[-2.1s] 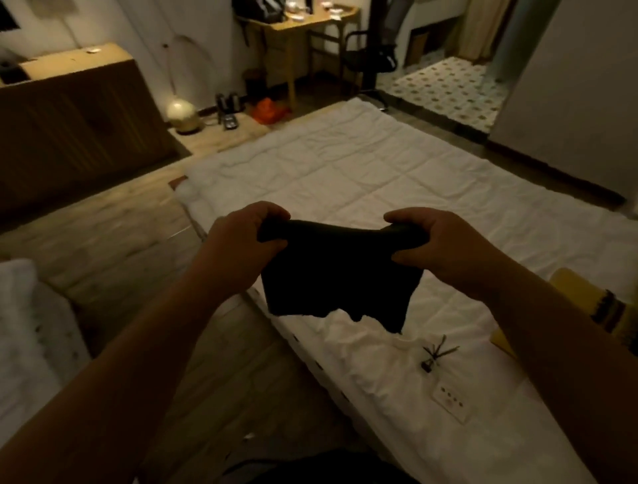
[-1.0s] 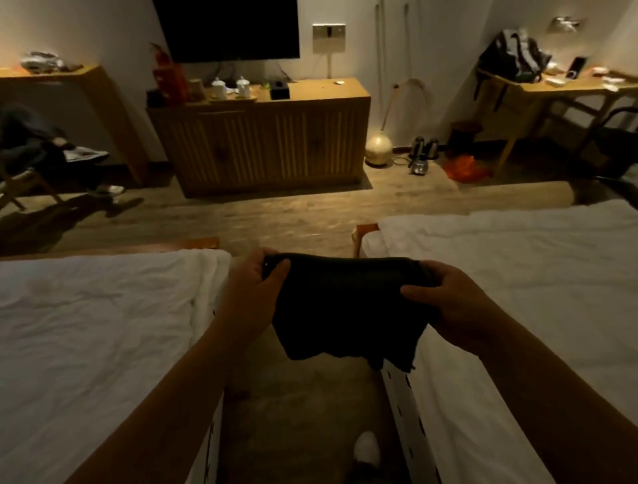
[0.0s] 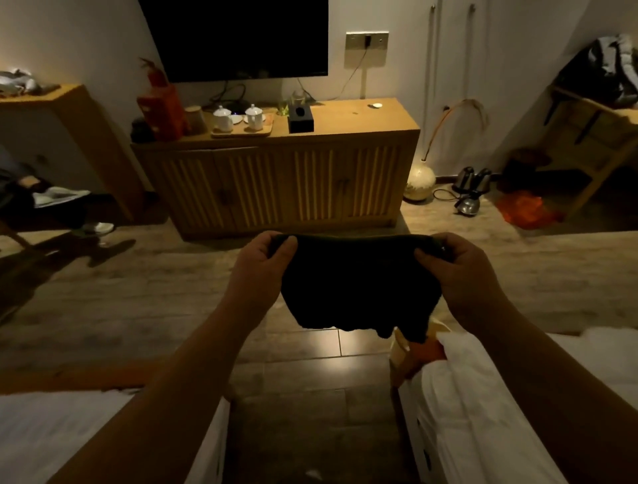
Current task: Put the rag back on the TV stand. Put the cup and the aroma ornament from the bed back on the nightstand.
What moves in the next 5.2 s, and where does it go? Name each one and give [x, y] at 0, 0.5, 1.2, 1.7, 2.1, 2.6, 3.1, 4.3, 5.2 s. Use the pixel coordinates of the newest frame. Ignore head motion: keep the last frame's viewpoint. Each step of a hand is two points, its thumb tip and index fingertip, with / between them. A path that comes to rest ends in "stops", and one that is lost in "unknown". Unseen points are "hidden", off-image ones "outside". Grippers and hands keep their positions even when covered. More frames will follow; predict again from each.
dark green rag: [361, 281] [342, 166] [333, 102] [336, 95] [343, 112] [343, 120] [344, 127] [340, 75] hidden
left hand: [290, 239]/[298, 244] [302, 150]/[305, 151] [310, 97]/[312, 96] [318, 90]/[319, 91] [326, 104]/[327, 108] [326, 113]/[329, 114] [328, 125]/[328, 126] [373, 63]/[385, 50] [409, 126]/[453, 103]
right hand: [414, 250]/[414, 241] [374, 153]/[372, 146] [354, 100]/[353, 97] [354, 93]/[355, 94] [356, 108]/[356, 109] [356, 114]/[352, 114] [356, 130]/[355, 127] [379, 73]/[402, 63] [387, 145]/[416, 145]

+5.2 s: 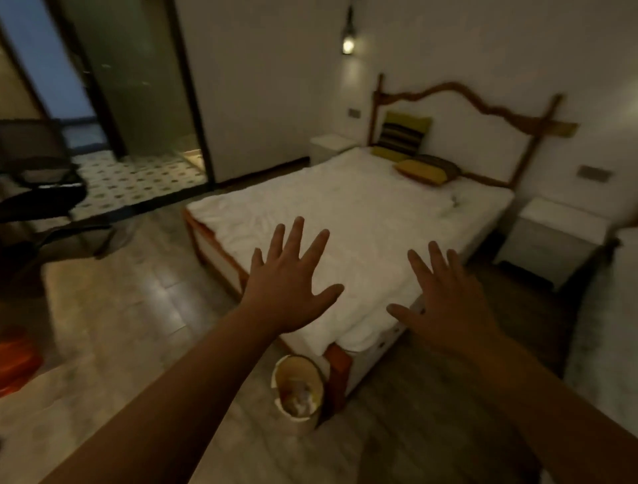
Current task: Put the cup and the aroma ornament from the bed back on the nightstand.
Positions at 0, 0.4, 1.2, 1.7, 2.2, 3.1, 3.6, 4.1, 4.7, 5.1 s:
left hand: [344, 284]/[325, 225] [431, 247]/[426, 203] [525, 222]/[527, 190] [567, 204]/[558, 180] [572, 172]/[571, 153] [552, 154]/[538, 142] [499, 154]/[481, 148] [483, 169]/[465, 165] [464, 195]/[449, 193] [445, 209]/[433, 202]
right hand: [388, 302]/[414, 244] [461, 272]/[502, 238] [559, 257]/[614, 236] [592, 226]/[634, 206] [591, 192]/[627, 174] [570, 164]/[579, 149] [515, 165]/[512, 150] [491, 176]/[481, 166] [465, 199]/[454, 193] [450, 209]/[438, 205]

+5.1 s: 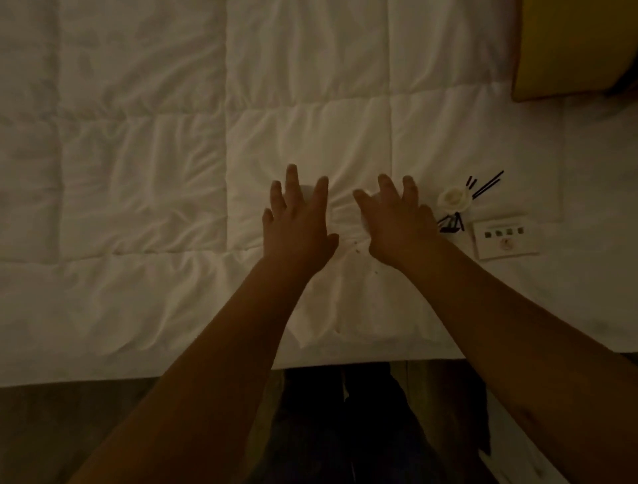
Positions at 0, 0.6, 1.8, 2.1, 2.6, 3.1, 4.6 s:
white cup: [308, 206] [310, 217] [523, 325] outside outside outside outside
white cup: [382, 212] [381, 226] [574, 385] outside outside outside outside
left hand: [335, 236]/[321, 175] [309, 246]/[329, 199] [481, 339]/[560, 325] [632, 423]/outside outside outside outside
right hand: [374, 239]/[359, 191] [382, 238]/[370, 202] [519, 374]/[589, 346] outside outside outside outside

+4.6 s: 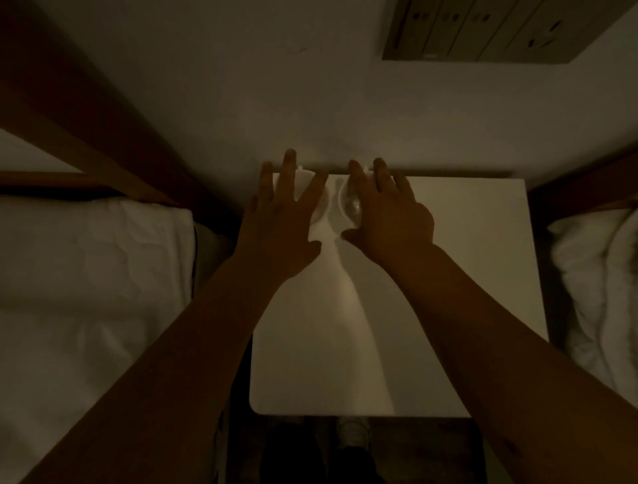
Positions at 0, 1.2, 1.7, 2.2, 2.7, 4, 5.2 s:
small white no-smoking sign: outside outside outside outside outside outside [73, 467]
left hand: [324, 242]/[319, 168] [137, 376]/[102, 325] outside outside outside outside outside
right hand: [340, 237]/[356, 160] [198, 360]/[182, 288] outside outside outside outside [71, 472]/[74, 466]

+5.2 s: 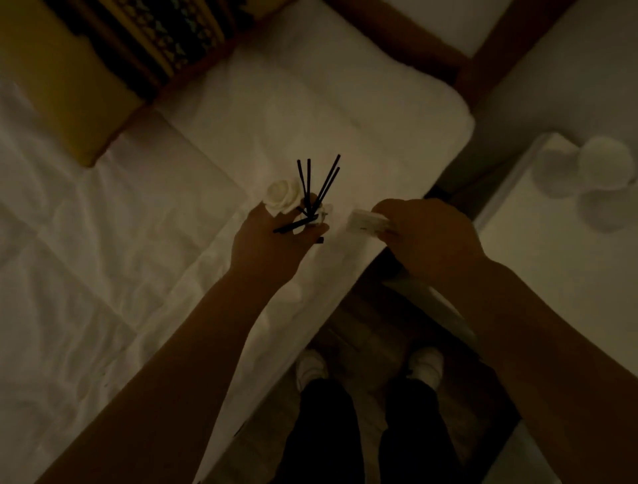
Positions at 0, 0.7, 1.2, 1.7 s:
small white no-smoking sign: [371, 224] outside outside outside
reed diffuser with white rose: [313, 219] [624, 248] outside outside
left hand: [322, 225]/[315, 204] [629, 256]/outside outside outside
right hand: [383, 224]/[376, 223] outside outside outside

